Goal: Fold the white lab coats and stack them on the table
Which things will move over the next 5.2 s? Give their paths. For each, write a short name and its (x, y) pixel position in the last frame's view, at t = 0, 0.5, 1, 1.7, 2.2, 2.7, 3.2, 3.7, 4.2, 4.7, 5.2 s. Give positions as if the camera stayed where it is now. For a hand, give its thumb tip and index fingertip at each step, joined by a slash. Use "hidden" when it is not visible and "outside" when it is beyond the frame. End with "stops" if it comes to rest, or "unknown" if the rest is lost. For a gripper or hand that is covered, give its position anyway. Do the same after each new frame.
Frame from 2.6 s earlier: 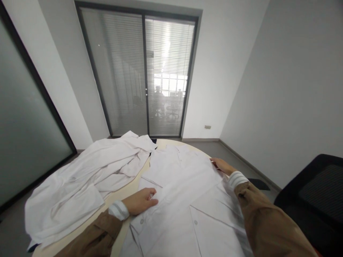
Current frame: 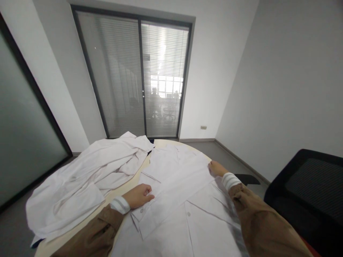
white lab coat: (180, 197) (178, 197) (179, 198) (179, 197) (180, 201) (181, 201) (184, 201) stops
left hand: (153, 196)/(148, 197) (151, 204)/(145, 198) (144, 182)/(143, 180) (147, 172)/(148, 171) (152, 174)/(152, 170) (168, 180)/(168, 168) (174, 180)/(176, 168) (181, 219)/(170, 210) outside/(194, 232) outside/(203, 254) outside
right hand: (207, 165)/(208, 167) (192, 165)/(198, 159) (178, 170)/(185, 165) (172, 175)/(173, 166) (168, 191)/(165, 175) (169, 184)/(167, 170) (173, 179)/(168, 176) (178, 175)/(171, 170) (178, 169)/(173, 168) stops

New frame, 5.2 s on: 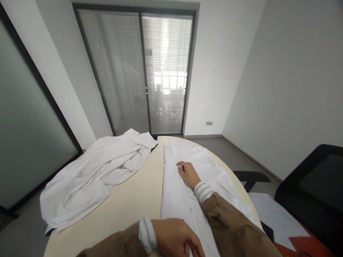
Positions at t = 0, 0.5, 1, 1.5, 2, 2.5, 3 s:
white lab coat: (186, 196) (187, 196) (186, 196) (185, 196) (186, 196) (185, 195) (177, 184)
left hand: outside outside/(208, 256) outside (193, 256)/(209, 250) (174, 204)/(175, 184) (170, 199)/(174, 184) (171, 200)/(174, 180)
right hand: (180, 168)/(177, 165) (181, 169)/(179, 169) (182, 169)/(179, 168) (179, 170)/(175, 164) (180, 169)/(176, 166) (174, 174)/(172, 165) (164, 151)/(164, 143)

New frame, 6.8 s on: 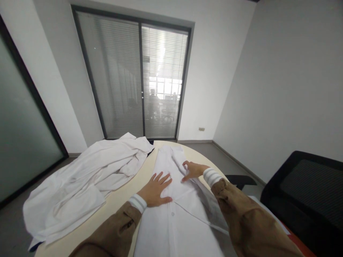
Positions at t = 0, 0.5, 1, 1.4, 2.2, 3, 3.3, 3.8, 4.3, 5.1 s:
white lab coat: (180, 197) (176, 199) (173, 190) (173, 195) (172, 198) (171, 199) (170, 199) (169, 199) (166, 196) (169, 196)
left hand: (172, 201)/(173, 180) (168, 192)/(169, 181) (188, 228)/(196, 217) (189, 237)/(195, 232) outside/(202, 244) outside outside outside outside outside/(197, 226)
right hand: (183, 182)/(183, 166) (178, 175)/(185, 177) (178, 173)/(183, 174) (178, 170)/(181, 175) (181, 171)/(178, 169) (177, 174)/(174, 171) (179, 169)/(176, 168) (175, 174)/(171, 168) (173, 168)/(172, 168) (171, 174)/(169, 165)

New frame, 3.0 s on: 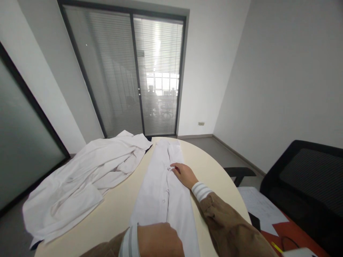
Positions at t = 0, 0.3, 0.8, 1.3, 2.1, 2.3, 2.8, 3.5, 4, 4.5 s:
white lab coat: (167, 194) (166, 194) (166, 193) (164, 191) (165, 190) (165, 189) (168, 180) (167, 175) stops
left hand: outside outside outside (168, 254)/(169, 253) (185, 256)/(194, 219) (183, 221)/(188, 207) (176, 212)/(184, 191) (176, 207)/(184, 189) unknown
right hand: (174, 169)/(170, 166) (175, 164)/(173, 163) (172, 169)/(167, 163) (170, 163)/(169, 163) (168, 169)/(167, 160) (167, 171)/(166, 164) (181, 153)/(179, 152) (185, 146)/(183, 147) (177, 149)/(175, 144) (178, 147)/(178, 148)

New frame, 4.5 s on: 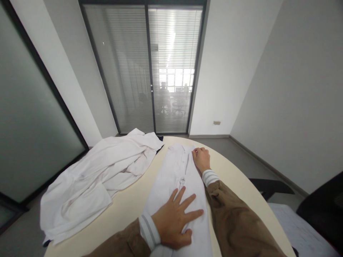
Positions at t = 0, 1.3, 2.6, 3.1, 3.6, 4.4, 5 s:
white lab coat: (180, 186) (186, 197) (188, 199) (185, 193) (176, 195) (173, 206) (168, 222)
left hand: (194, 240)/(205, 213) (190, 213)/(186, 190) (190, 218)/(189, 193) (186, 204)/(186, 189) (165, 167)/(166, 166) (161, 169)/(158, 167) (164, 198)/(164, 191)
right hand: (193, 152)/(193, 153) (182, 167)/(184, 160) (192, 162)/(195, 154) unknown

